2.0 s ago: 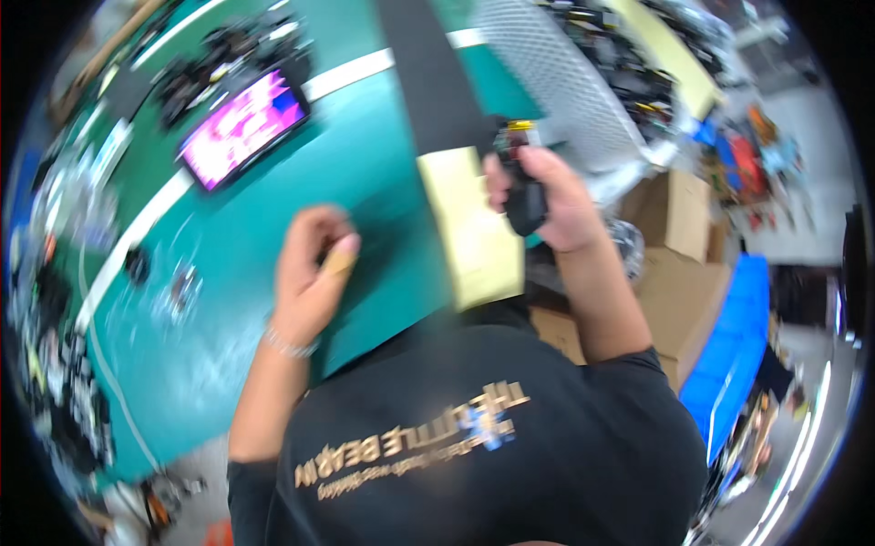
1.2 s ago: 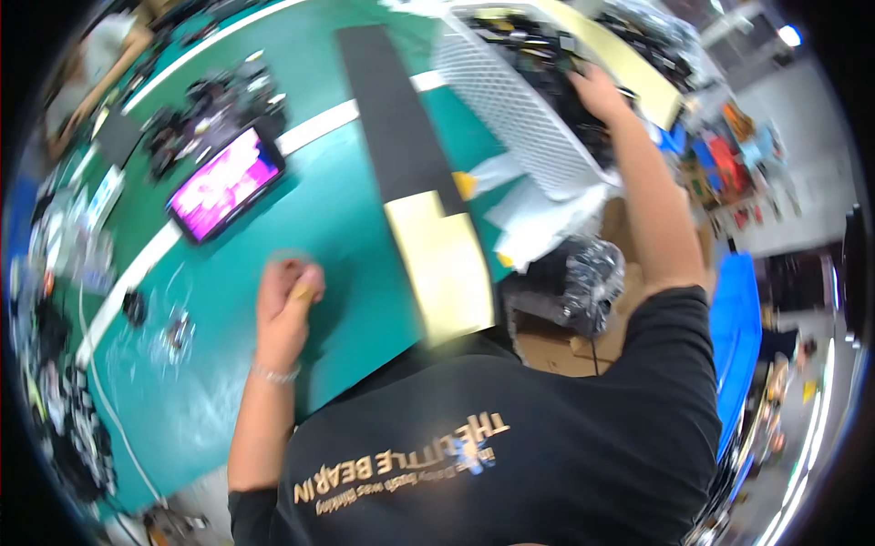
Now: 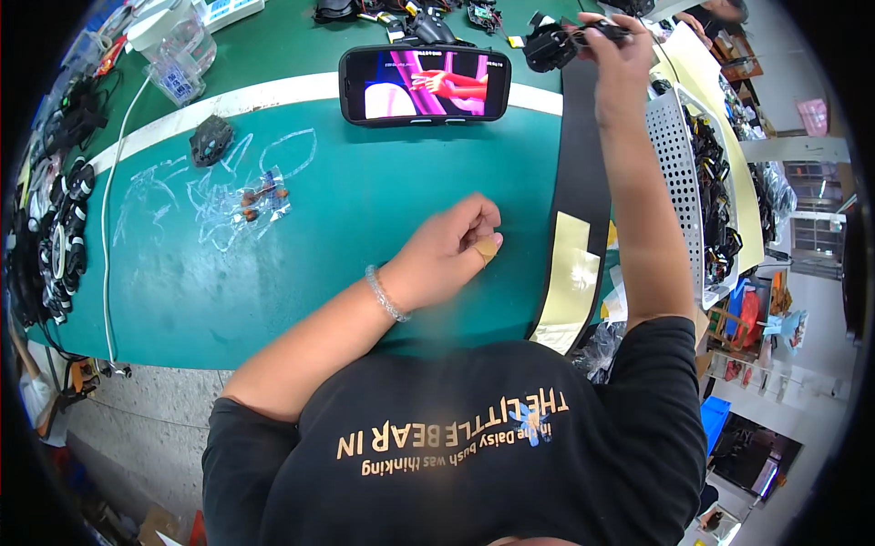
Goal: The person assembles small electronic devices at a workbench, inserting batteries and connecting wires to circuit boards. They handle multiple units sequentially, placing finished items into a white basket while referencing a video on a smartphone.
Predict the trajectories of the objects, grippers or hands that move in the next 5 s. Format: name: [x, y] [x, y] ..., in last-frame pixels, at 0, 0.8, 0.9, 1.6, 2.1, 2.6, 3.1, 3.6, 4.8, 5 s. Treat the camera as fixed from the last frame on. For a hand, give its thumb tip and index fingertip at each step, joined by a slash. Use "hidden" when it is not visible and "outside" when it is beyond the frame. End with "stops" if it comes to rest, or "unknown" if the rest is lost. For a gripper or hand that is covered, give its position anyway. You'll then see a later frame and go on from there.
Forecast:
black plastic device housing: [563, 42] [493, 209] [490, 210] [476, 219] [476, 213] [479, 212] [481, 213] [482, 200] [480, 257] [480, 257]
small silver wired battery: hidden [450, 204] [449, 204] [442, 205] [433, 194] [438, 204] [444, 201] [451, 214] [443, 205] [435, 197]
long black foam strip with yellow backing: [580, 205] [580, 205] [580, 205] [580, 205] [580, 205] [580, 205] [580, 205] [580, 205] [580, 205] [574, 222]
left hand: [495, 243]/[491, 234] [479, 212]/[501, 195] [479, 213]/[502, 197] [476, 203]/[504, 209] [458, 178]/[483, 183] [489, 213]/[500, 208] [496, 235]/[469, 165] [495, 241]/[469, 156] [467, 206]/[471, 197] [456, 199]/[464, 203]
right hand: [591, 31]/[606, 17] [525, 174]/[488, 136] [523, 175]/[484, 138] [497, 177]/[478, 166] [470, 217]/[468, 199] [482, 213]/[475, 212] [478, 220]/[506, 188] [451, 235]/[460, 213] [598, 239]/[612, 223] [590, 249]/[601, 234]

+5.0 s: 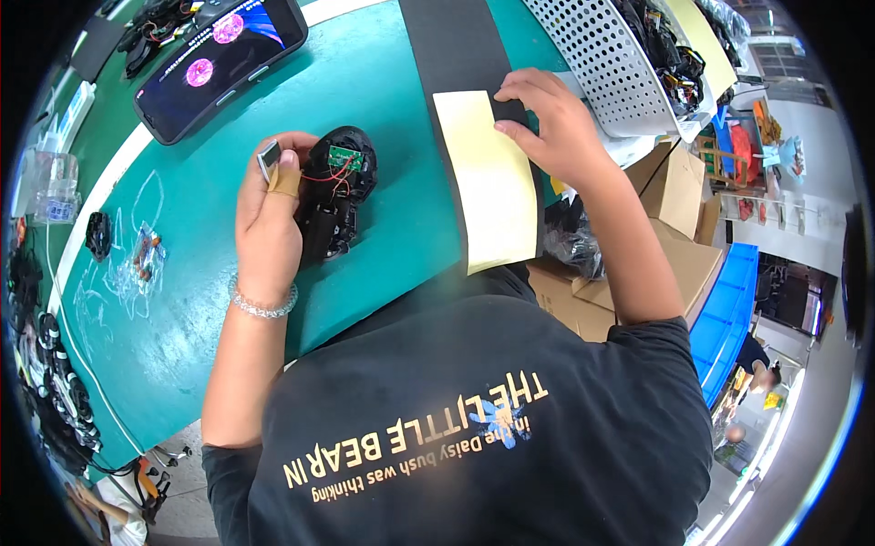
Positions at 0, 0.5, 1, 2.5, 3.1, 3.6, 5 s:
small silver wired battery: [269, 160] [266, 156] [275, 155] [292, 160] [285, 161] [287, 162] [302, 162]
long black foam strip with yellow backing: [469, 98] [475, 89] [463, 90] [453, 82] stops
small black adhesive foam piece: hidden hidden [495, 96] [338, 134] [298, 151] [306, 150] [322, 146]
left hand: [287, 149]/[310, 145] [283, 148]/[306, 141] [292, 147]/[316, 140] [309, 149]/[321, 148] [307, 181]/[313, 151] [307, 181]/[312, 158] [327, 172]/[328, 142]
right hand: [506, 121]/[510, 98] [517, 76]/[515, 74] [506, 93]/[509, 92] [342, 135]/[335, 86] [292, 155]/[296, 139] [294, 156]/[303, 133] [308, 161]/[309, 140]

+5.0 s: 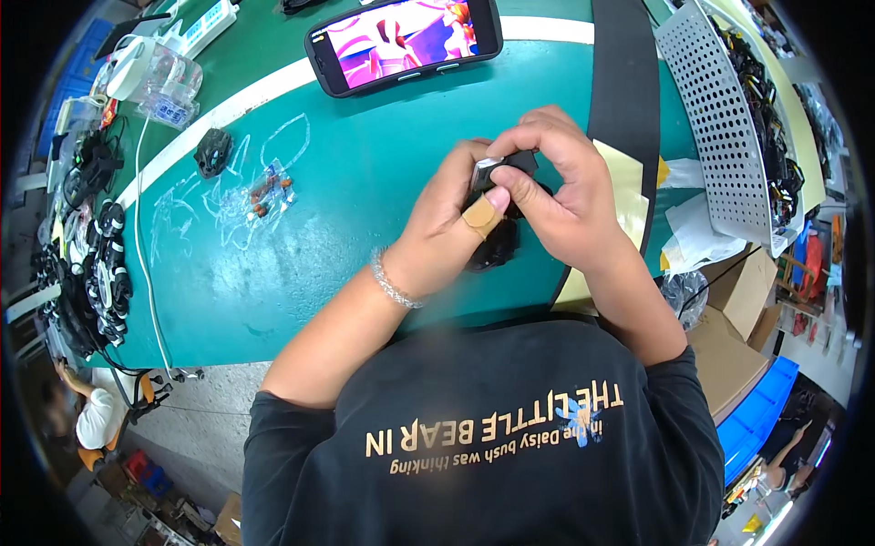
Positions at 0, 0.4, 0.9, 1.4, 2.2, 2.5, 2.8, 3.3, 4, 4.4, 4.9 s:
black plastic device housing: [498, 232] [498, 232] [498, 232] [498, 232] [498, 232] [498, 232] [498, 232] [498, 232] [506, 207] [504, 213] [498, 239]
small silver wired battery: [485, 173] [473, 158] [479, 171] [487, 172] [485, 177] [485, 179] [483, 177] [500, 172] [565, 160] [581, 189] [583, 194]
small black adhesive foam piece: [509, 167] [503, 156] [503, 171] [502, 175] [494, 179] [494, 181] [490, 178] [506, 175] [576, 160] hidden hidden
left hand: [506, 191]/[508, 163] [483, 168]/[484, 163] [491, 189]/[490, 168] [490, 184]/[493, 161] [481, 176]/[505, 156] [480, 181]/[505, 157] [479, 179]/[491, 149] [491, 190]/[485, 156] [496, 197]/[497, 169] [509, 175]/[531, 140] [501, 203]/[516, 192]
right hand: [495, 176]/[502, 158] [505, 164]/[507, 136] [510, 166]/[508, 149] [512, 169]/[505, 166] [495, 189]/[506, 143] [496, 189]/[499, 142] [502, 185]/[514, 154] [497, 185]/[508, 176] [563, 170]/[563, 155] [566, 193]/[570, 185] [575, 197]/[576, 185]

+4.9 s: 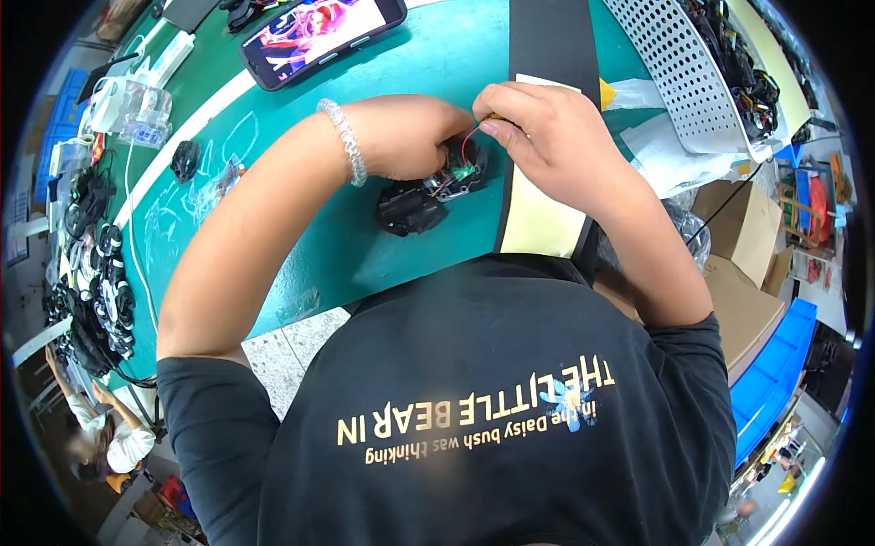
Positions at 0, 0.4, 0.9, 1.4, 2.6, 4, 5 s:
black plastic device housing: [435, 187] [454, 137] [454, 90] [405, 32] [404, 88] [399, 97] [403, 96]
small silver wired battery: [500, 120] [516, 107] [524, 60] [496, 34] hidden [413, 49] [404, 61]
left hand: [432, 152]/[451, 141] [436, 119]/[451, 92] [429, 109]/[441, 69] [383, 32]/outside [403, 93]/[412, 71] [400, 100]/[408, 80] [405, 94]/[401, 70]
right hand: [492, 125]/[491, 113] [495, 117]/[503, 105] [500, 66]/[496, 46] [472, 28]/[460, 44] [451, 54]/[458, 51] [390, 61]/[399, 49] [400, 74]/[398, 56]

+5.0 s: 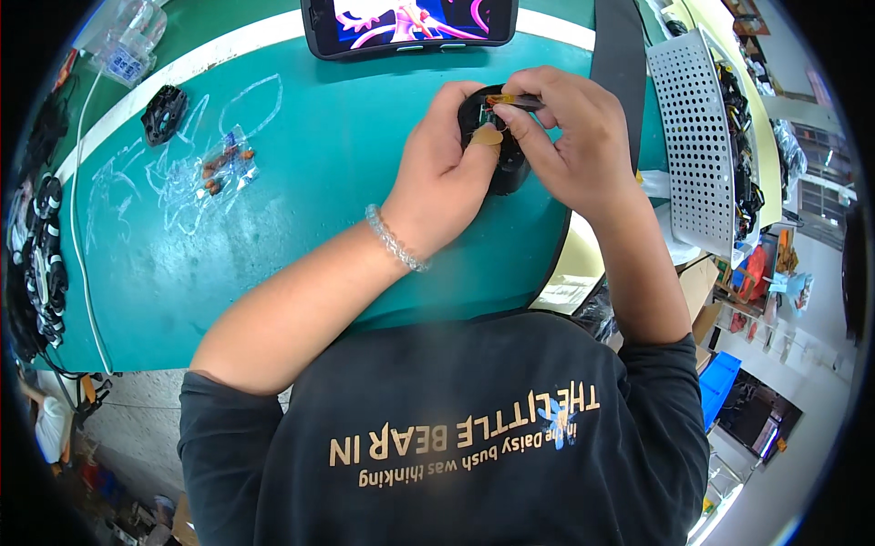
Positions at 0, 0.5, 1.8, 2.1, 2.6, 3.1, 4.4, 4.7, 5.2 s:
black plastic device housing: [495, 136] [496, 137] [498, 131] [495, 128] [501, 118] [501, 122] [497, 116] stops
small silver wired battery: [517, 101] [516, 102] [499, 92] [491, 88] [506, 87] [505, 97] [502, 83] stops
left hand: [493, 132]/[489, 100] [493, 133]/[501, 98] [486, 119]/[496, 98] [486, 114]/[496, 99] [495, 117]/[497, 94] [497, 127]/[493, 116] [493, 114]/[499, 94] stops
right hand: [503, 112]/[514, 93] [507, 112]/[512, 94] [517, 94]/[523, 89] [505, 96]/[503, 95] [523, 74]/[521, 85] [513, 85]/[505, 105] [504, 89]/[508, 77] [503, 89]/[501, 78] [530, 72]/[519, 101]

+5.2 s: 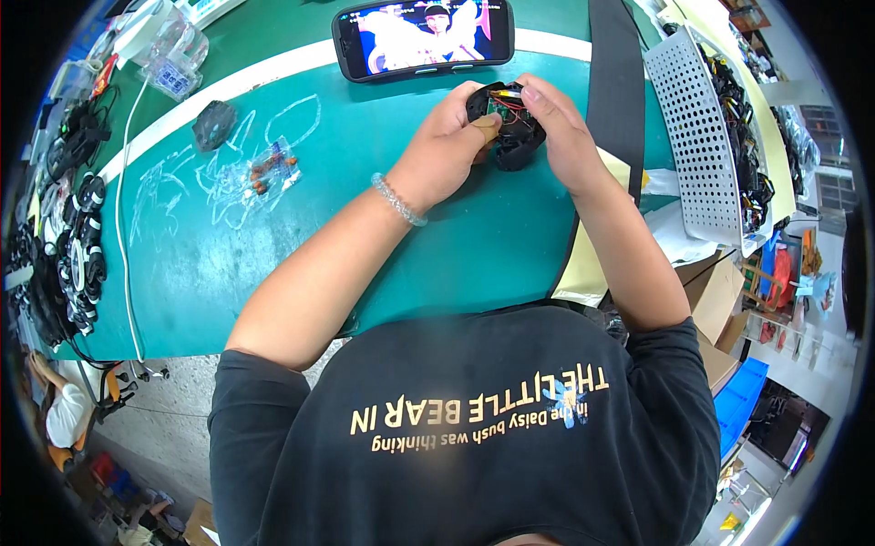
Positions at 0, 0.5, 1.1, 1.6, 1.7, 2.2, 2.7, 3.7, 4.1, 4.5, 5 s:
black plastic device housing: [506, 123] [502, 108] [785, 163] [748, 192] [748, 193] [757, 184] hidden hidden hidden hidden hidden
black plastic device housing: hidden hidden outside outside outside outside outside [599, 12] [555, 104] [522, 119] [512, 122]
left hand: [502, 119]/[504, 105] [492, 114]/[489, 97] [493, 131]/[493, 125] [494, 141]/[495, 132] [504, 145]/[503, 139] [521, 150]/[519, 144] [522, 149]/[521, 142] [516, 131]/[516, 127] [520, 134]/[542, 131] [522, 145]/[526, 116] [502, 131]/[515, 106]
right hand: [527, 84]/[522, 111] [490, 120]/[496, 96] [802, 143]/[798, 133] [740, 187]/[749, 173] [742, 190]/[751, 177] [753, 178]/[766, 160] outside [654, 18]/[605, 5] [544, 172]/[556, 127] [514, 180]/[541, 121] [509, 172]/[542, 124]

